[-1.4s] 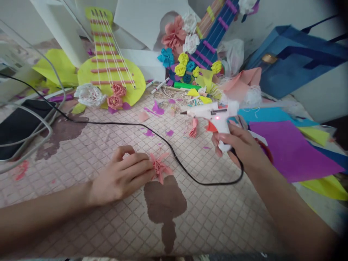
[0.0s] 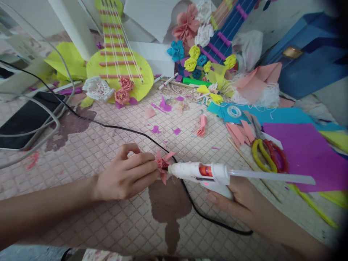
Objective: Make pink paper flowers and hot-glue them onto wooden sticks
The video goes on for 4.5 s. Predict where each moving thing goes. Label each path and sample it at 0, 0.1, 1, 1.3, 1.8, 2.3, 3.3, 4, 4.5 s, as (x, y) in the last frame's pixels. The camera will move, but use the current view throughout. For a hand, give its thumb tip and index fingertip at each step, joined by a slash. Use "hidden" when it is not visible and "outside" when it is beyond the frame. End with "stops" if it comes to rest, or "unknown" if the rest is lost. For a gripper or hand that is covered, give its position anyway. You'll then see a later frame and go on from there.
white hot glue gun: (206, 174) (205, 174) (221, 163) (226, 162) (243, 126) (226, 114) (242, 125) stops
left hand: (154, 171)/(159, 175) (154, 172)/(159, 176) (160, 169)/(167, 162) (162, 169)/(166, 163) (162, 165)/(167, 162) (159, 165)/(164, 160) (158, 166)/(167, 159) (161, 166)/(167, 158) (157, 166)/(169, 156)
right hand: (207, 193)/(199, 186) (206, 193)/(199, 184) (219, 181)/(209, 176) (221, 179)/(216, 179) (229, 140)/(228, 139) (219, 129)/(221, 126) (218, 149)/(216, 156) (182, 167)/(177, 168) (215, 146)/(211, 148)

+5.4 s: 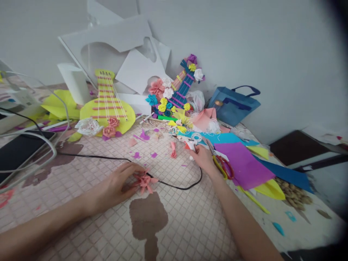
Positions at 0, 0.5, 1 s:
white hot glue gun: (190, 143) (187, 137) (178, 137)
right hand: (189, 150)/(195, 154) (184, 149)/(185, 146) (182, 151)/(182, 147)

